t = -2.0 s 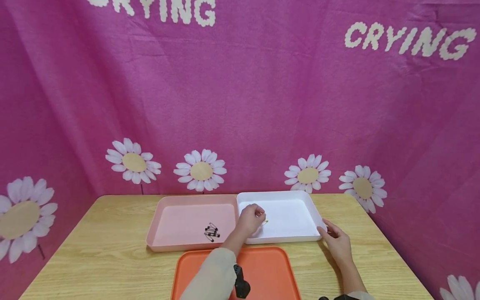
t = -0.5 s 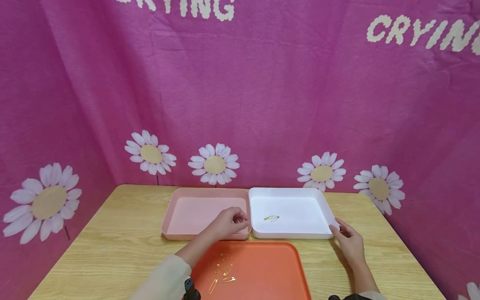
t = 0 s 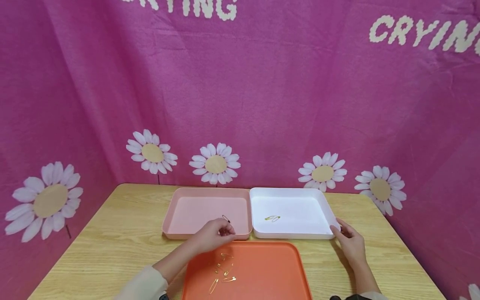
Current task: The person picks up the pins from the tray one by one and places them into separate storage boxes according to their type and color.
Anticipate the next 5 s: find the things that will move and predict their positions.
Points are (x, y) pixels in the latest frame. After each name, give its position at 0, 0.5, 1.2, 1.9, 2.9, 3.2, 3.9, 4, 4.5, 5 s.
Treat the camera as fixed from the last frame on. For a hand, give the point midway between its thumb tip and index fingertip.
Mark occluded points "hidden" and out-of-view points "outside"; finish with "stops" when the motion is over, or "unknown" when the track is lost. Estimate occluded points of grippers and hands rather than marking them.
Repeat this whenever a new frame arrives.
gold safety pin: (221, 255) (221, 255) (220, 254) (222, 254) (231, 235) (238, 224) (251, 209) (254, 207) (265, 203) (272, 206)
left hand: (238, 234) (221, 248) (218, 250) (219, 251) (228, 234) (235, 224) (248, 210) (250, 209) (262, 206) (269, 208)

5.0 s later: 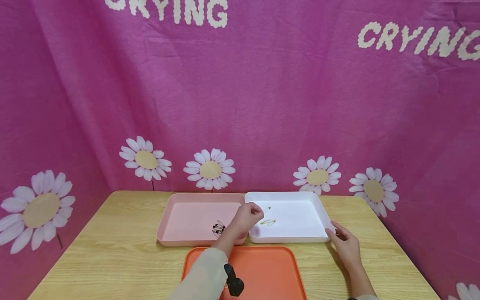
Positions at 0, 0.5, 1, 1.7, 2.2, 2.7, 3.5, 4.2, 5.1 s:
gold safety pin: (267, 210) (273, 214) (276, 221) (273, 224) stops
left hand: (264, 212) (269, 216) (271, 221) (271, 220) (273, 217) (269, 215) (252, 222) (233, 234) (221, 255)

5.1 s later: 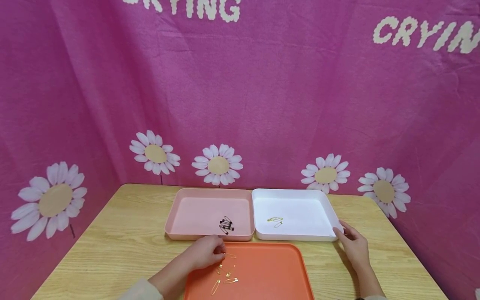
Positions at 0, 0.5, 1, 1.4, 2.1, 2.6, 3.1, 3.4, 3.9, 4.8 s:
gold safety pin: (231, 256) (231, 256) (231, 255) (229, 252) (228, 242) (236, 223) (249, 211) (255, 203) (266, 197) (277, 206)
left hand: (228, 250) (228, 250) (228, 252) (224, 250) (223, 238) (233, 222) (244, 210) (249, 203) (261, 198) (273, 208)

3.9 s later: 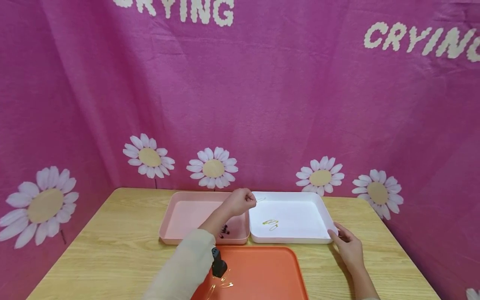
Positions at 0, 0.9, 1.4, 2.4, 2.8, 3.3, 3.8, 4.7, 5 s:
gold safety pin: (261, 200) (272, 209) (277, 217) (273, 223) stops
left hand: (256, 200) (268, 210) (272, 216) (272, 215) (270, 210) (263, 209) (252, 215) (234, 229) (229, 236)

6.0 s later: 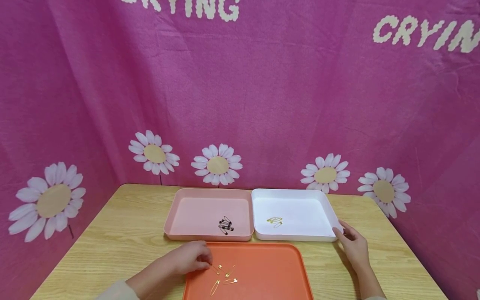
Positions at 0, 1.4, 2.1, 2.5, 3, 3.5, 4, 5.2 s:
gold safety pin: (216, 269) (218, 267) (229, 246) (239, 236) (246, 226) (254, 218) (264, 212) (275, 207)
left hand: (214, 261) (215, 260) (225, 244) (234, 236) (241, 227) (248, 219) (260, 213) (273, 211)

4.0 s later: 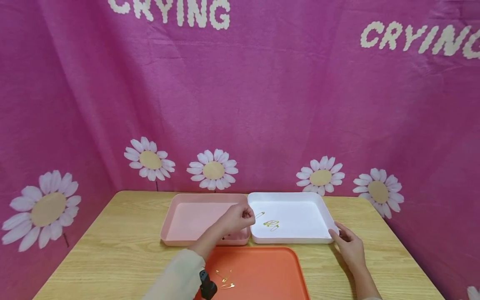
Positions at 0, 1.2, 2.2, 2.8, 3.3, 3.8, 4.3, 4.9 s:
gold safety pin: (259, 215) (271, 210) (279, 221) (285, 220) (284, 222) (280, 226) stops
left hand: (255, 216) (269, 214) (274, 223) (279, 223) (278, 223) (276, 220) (276, 216) (267, 215)

